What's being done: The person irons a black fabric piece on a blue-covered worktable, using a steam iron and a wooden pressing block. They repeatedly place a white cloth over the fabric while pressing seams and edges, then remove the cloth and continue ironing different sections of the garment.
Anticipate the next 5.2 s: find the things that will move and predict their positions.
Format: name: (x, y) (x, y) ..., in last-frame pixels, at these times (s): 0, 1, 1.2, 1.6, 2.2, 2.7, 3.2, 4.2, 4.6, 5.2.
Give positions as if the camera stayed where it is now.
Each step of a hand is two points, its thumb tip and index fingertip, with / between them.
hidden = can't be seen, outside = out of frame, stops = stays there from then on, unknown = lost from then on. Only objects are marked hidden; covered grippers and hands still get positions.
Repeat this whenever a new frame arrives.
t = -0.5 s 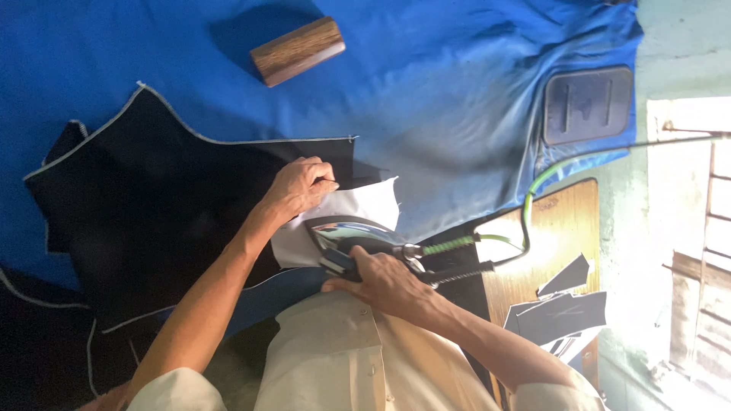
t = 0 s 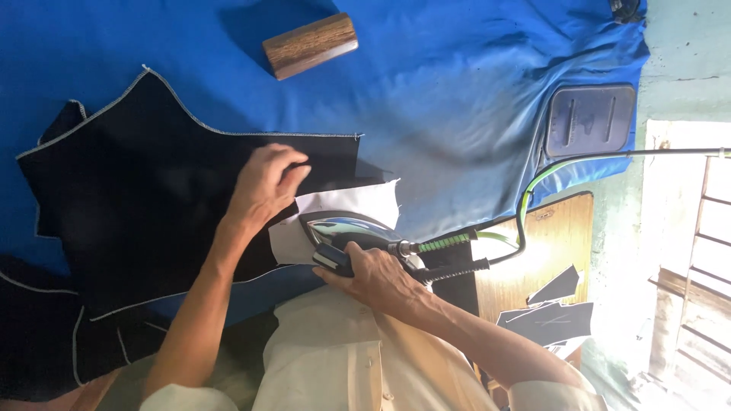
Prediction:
steam iron: (354, 241) (343, 236) (363, 238) (320, 226) (318, 229) (321, 223) (322, 232) (327, 235) (323, 232) (352, 209)
wooden pressing block: (310, 46) (310, 46) (310, 46) (310, 46) (310, 46) (310, 40) (126, 187) (224, 302) (231, 290) (289, 250)
left hand: (307, 168)/(304, 161) (228, 228)/(228, 219) (232, 223)/(230, 216) (218, 206)/(218, 198) (325, 86)/(317, 17) (328, 65)/(330, 9) (156, 203)/(88, 175) (247, 310)/(205, 291) (253, 300)/(216, 275) (320, 259)/(316, 232)
right hand: (320, 272)/(349, 267) (314, 277)/(349, 262) (337, 285)/(368, 266) (287, 264)/(323, 250) (278, 271)/(323, 254) (278, 277)/(317, 254) (284, 277)/(322, 256) (288, 270)/(327, 251) (284, 269)/(324, 253) (325, 207)/(361, 207)

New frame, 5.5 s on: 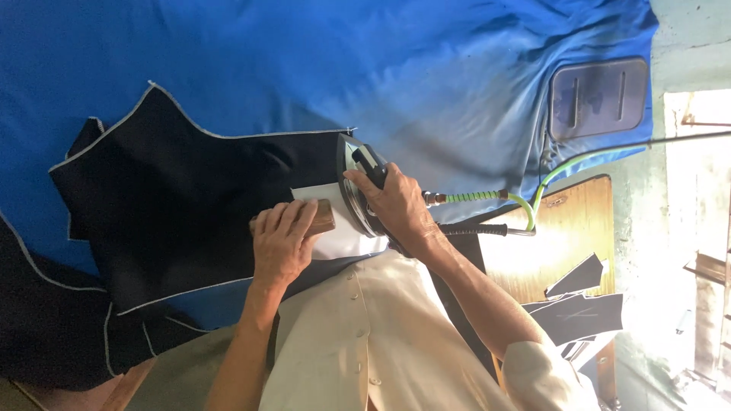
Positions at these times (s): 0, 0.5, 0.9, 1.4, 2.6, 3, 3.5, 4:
steam iron: (365, 186) (494, 190) (594, 131) (574, 120) (571, 139) (571, 139) hidden hidden
wooden pressing block: (294, 221) (334, 210) (334, 212) (336, 202) (273, 57) stops
black fabric piece with white stitching: (183, 200) (183, 200) (183, 200) (183, 200) (244, 206) (155, 266) (187, 398) outside
left hand: (321, 229)/(316, 204) (356, 220)/(360, 193) (354, 221)/(360, 190) (348, 203)/(359, 175) (263, 174)/(243, 197) outside outside outside
right hand: (349, 173)/(379, 186) (506, 152)/(504, 176) (614, 80)/(596, 123) (596, 92)/(621, 84) (330, 230)/(333, 172) (161, 276)/(169, 287) outside/(258, 399) outside

